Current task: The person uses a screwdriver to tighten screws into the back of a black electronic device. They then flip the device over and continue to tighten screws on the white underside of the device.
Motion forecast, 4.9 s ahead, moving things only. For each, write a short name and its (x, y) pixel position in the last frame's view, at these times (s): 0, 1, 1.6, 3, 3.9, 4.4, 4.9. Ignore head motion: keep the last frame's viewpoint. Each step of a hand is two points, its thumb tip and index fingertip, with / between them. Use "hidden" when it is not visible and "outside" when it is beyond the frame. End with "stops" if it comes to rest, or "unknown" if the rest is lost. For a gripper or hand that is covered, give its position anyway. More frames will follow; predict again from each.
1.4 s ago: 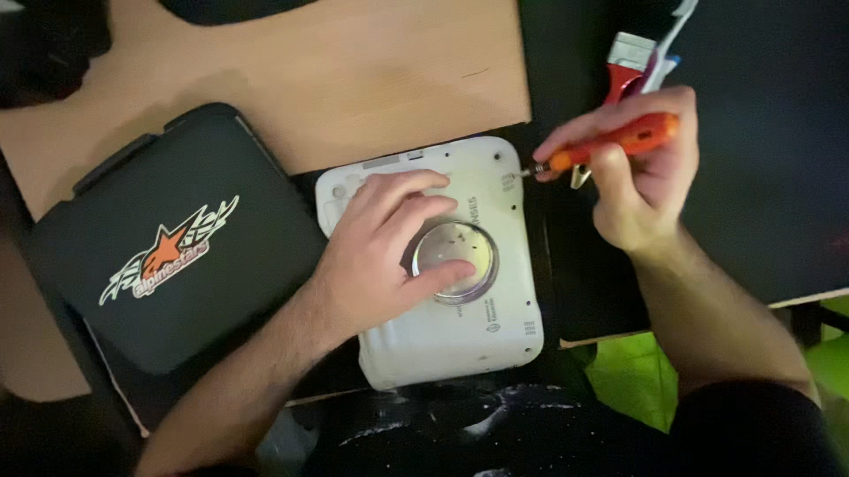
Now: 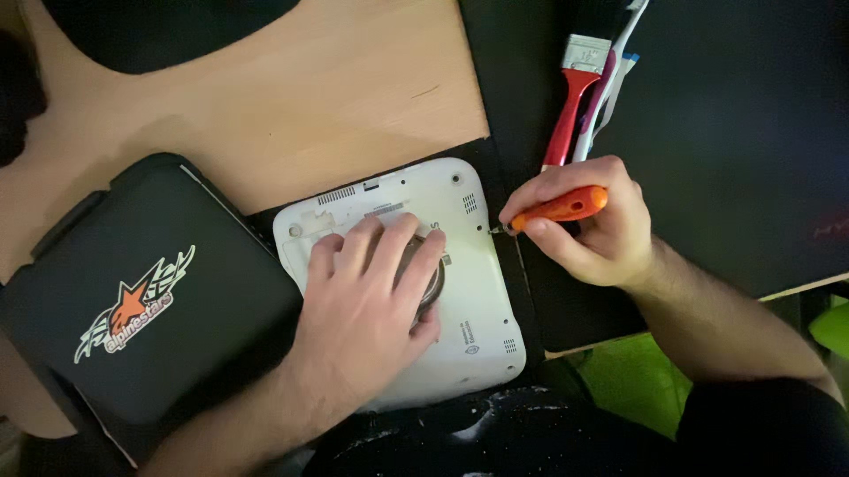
orange-handled screwdriver: (553, 212) (532, 232) (535, 226) (531, 232) (534, 230) (530, 236) (524, 237)
round metal lid holding screws: (401, 270) (366, 261) stops
left hand: (419, 297)/(434, 238) (508, 343)/(493, 270) (509, 341)/(493, 266) (508, 344)/(494, 268) (506, 340)/(494, 265) (508, 343)/(495, 266) (506, 347)/(495, 266)
right hand: (525, 218)/(524, 201) (502, 241)/(509, 223) (505, 230)/(493, 224) (502, 234)/(517, 225) (503, 232)/(496, 233) (503, 240)/(519, 226) (498, 244)/(513, 226)

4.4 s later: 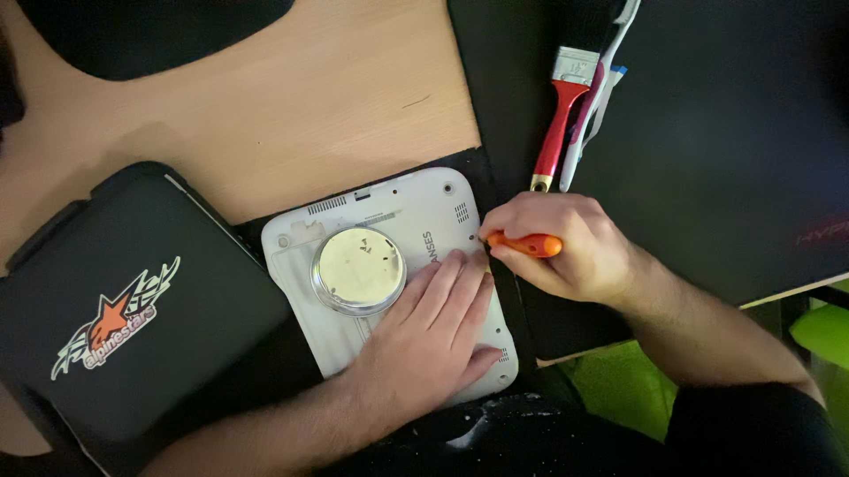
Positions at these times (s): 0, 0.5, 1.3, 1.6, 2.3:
orange-handled screwdriver: (523, 244) (516, 245) (511, 244) (492, 241) (490, 242)
right hand: (495, 248)/(512, 234) (491, 252)/(506, 234) (476, 259)/(474, 231) (492, 246)/(500, 241) (483, 241)/(488, 242)

